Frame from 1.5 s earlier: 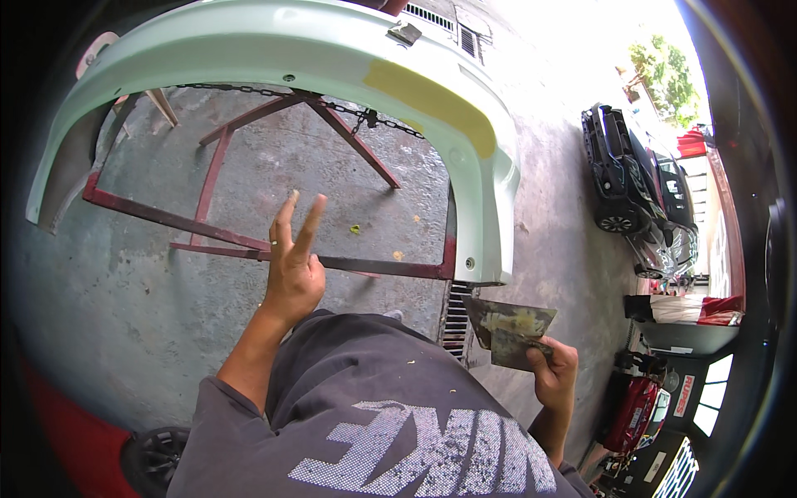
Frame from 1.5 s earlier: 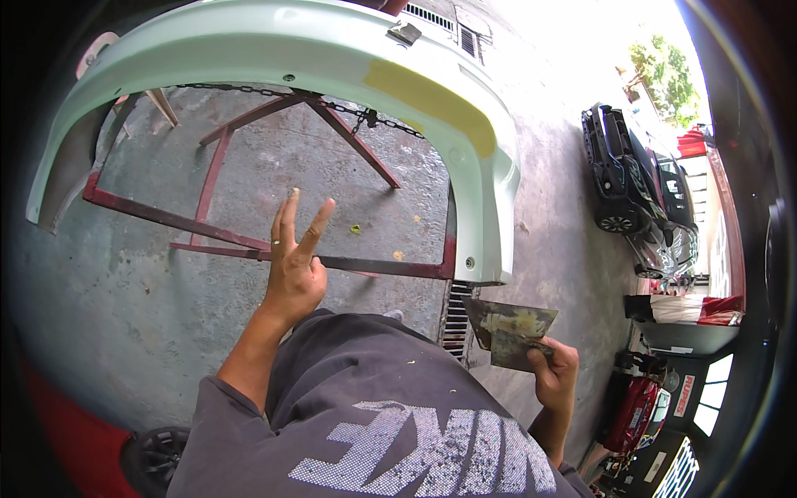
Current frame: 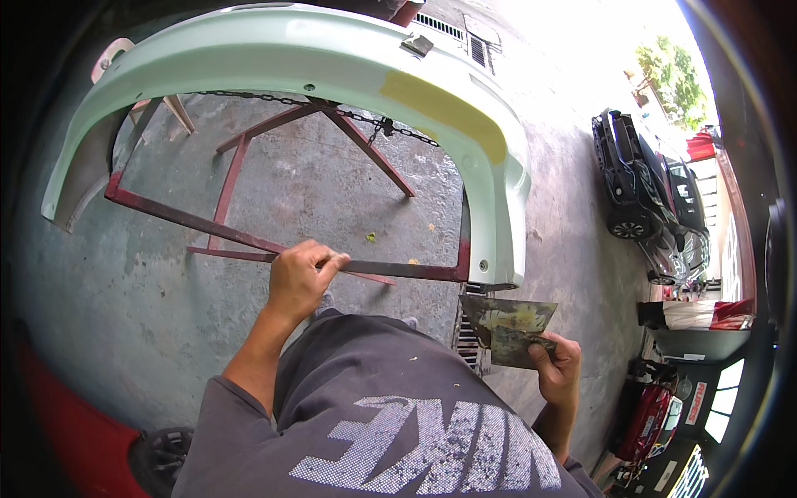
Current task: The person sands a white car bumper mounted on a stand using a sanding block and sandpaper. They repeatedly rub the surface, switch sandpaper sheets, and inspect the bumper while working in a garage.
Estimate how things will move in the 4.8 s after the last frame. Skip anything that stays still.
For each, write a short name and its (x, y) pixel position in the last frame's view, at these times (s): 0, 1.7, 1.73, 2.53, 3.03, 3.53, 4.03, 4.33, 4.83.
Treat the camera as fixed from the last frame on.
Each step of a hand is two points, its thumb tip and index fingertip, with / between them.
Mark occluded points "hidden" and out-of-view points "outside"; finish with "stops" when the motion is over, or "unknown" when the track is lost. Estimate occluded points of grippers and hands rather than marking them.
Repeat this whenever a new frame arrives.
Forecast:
rectangular metal putty spreader: (514, 344) (587, 380) (585, 383) (613, 354) (650, 267) (645, 218) (638, 257) (653, 274) (660, 285)
metal putty spreader with yellow smears: (506, 321) (604, 359) (605, 362) (620, 374) (631, 277) (637, 232) (635, 230) (636, 256) (660, 264)
left hand: (346, 258)/(329, 258) (570, 380)/(571, 356) (575, 383)/(575, 364) (611, 348)/(609, 346) (658, 253)/(647, 264) (648, 210)/(646, 201) (647, 262)/(630, 242) (663, 287)/(644, 264) (670, 292)/(648, 274)
right hand: (530, 344)/(526, 339) (594, 387)/(596, 379) (593, 389)/(595, 381) (621, 376)/(622, 374) (632, 280)/(631, 276) (640, 231)/(637, 228) (637, 225)/(633, 220) (638, 252)/(632, 248) (663, 263)/(658, 256)

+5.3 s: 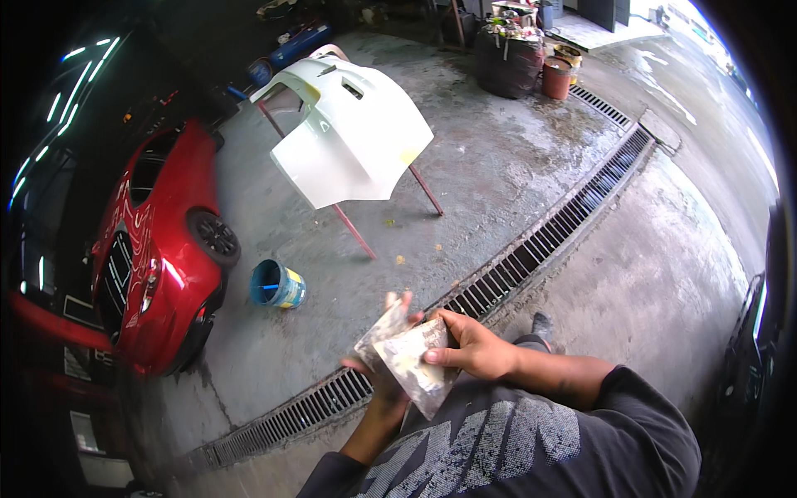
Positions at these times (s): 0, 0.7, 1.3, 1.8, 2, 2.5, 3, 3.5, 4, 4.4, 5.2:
rectangular metal putty spreader: (380, 339) (568, 191) (576, 181) (628, 156) (618, 142) (633, 177) (573, 190) (605, 177) (602, 155) (582, 188) (596, 182)
metal putty spreader with yellow smears: (420, 362) (574, 214) (600, 175) (618, 146) (624, 178) (609, 163) (615, 175) (602, 180) (613, 186) (610, 168) (599, 167)
left hand: (339, 358)/(390, 296) (552, 183)/(553, 168) (573, 170)/(550, 163) (652, 155)/(598, 144) (647, 156)/(601, 153) (648, 168)/(608, 162) (580, 181)/(539, 179) (588, 163)/(592, 154) (620, 167)/(596, 172) (585, 174)/(550, 173) (582, 164)/(581, 164)
right hand: (425, 354)/(420, 335) (575, 202)/(563, 202) (604, 168)/(597, 165) (626, 141)/(614, 140) (627, 170)/(616, 159) (616, 156)/(607, 156) (620, 169)/(605, 164) (605, 177)/(600, 173) (617, 178)/(606, 170) (614, 160)/(601, 157) (603, 162)/(597, 160)

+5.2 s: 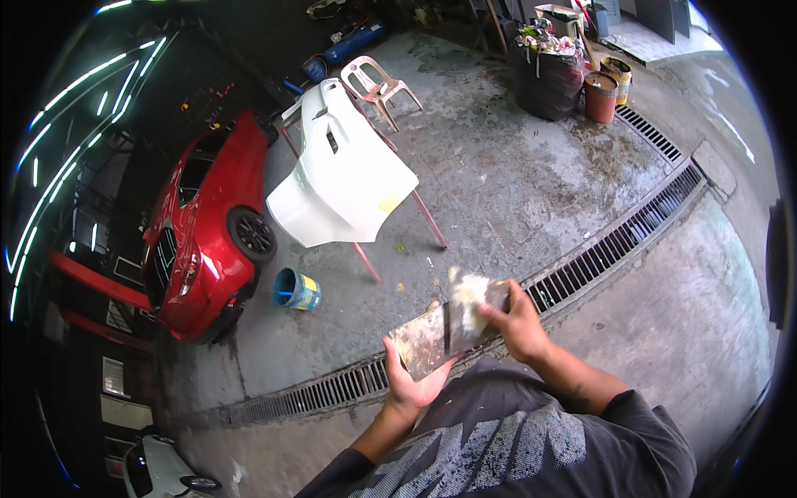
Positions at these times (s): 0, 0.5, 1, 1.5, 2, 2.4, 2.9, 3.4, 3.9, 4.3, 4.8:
rectangular metal putty spreader: (420, 344) (435, 359) (415, 332) (398, 288) (420, 210) (445, 139) (504, 144) (485, 125) (488, 134) (493, 139) (496, 140)
metal putty spreader with yellow smears: (474, 308) (455, 324) (459, 326) (544, 296) (500, 208) (455, 146) (506, 142) (488, 125) (492, 133) (497, 137) (500, 139)
left hand: (375, 335)/(437, 306) (404, 344)/(448, 321) (389, 323)/(443, 308) (367, 282)/(410, 265) (407, 208)/(417, 209) (415, 141)/(425, 148) (379, 142)/(377, 129) (384, 148)/(380, 144) (375, 134)/(366, 123) (352, 114)/(348, 108) (371, 134)/(370, 124)
right hand: (478, 304)/(486, 292) (463, 327)/(470, 309) (463, 323)/(462, 305) (549, 298)/(551, 287) (508, 197)/(502, 199) (458, 138)/(456, 141) (507, 133)/(508, 138) (489, 117)/(490, 121) (492, 124)/(493, 129) (498, 128)/(500, 134) (502, 130)/(504, 135)

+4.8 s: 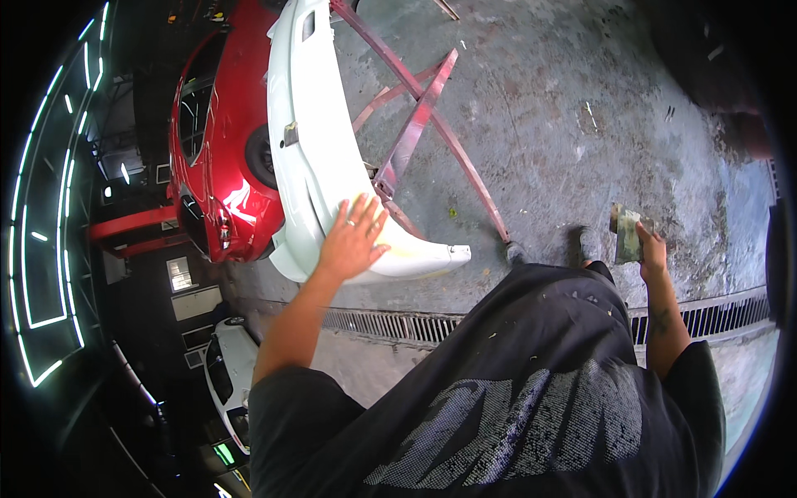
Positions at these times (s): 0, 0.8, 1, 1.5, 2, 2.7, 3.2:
rectangular metal putty spreader: (621, 232) (619, 230) (619, 226) (618, 204) (612, 200) (595, 209) (506, 344)
metal putty spreader with yellow smears: (628, 235) (626, 234) (625, 230) (626, 208) (620, 203) (604, 210) (515, 341)
left hand: (387, 245)/(384, 208) (456, 297)/(439, 302) (462, 317)/(465, 303) (469, 345)/(463, 346) (472, 333)/(472, 353) (500, 358)/(482, 337) (487, 401)/(500, 412)
right hand: (639, 224)/(637, 225) (636, 222)/(632, 222) (634, 219)/(630, 219) (636, 198)/(626, 198) (630, 193)/(618, 192) (613, 203)/(600, 202) (510, 334)/(508, 329)

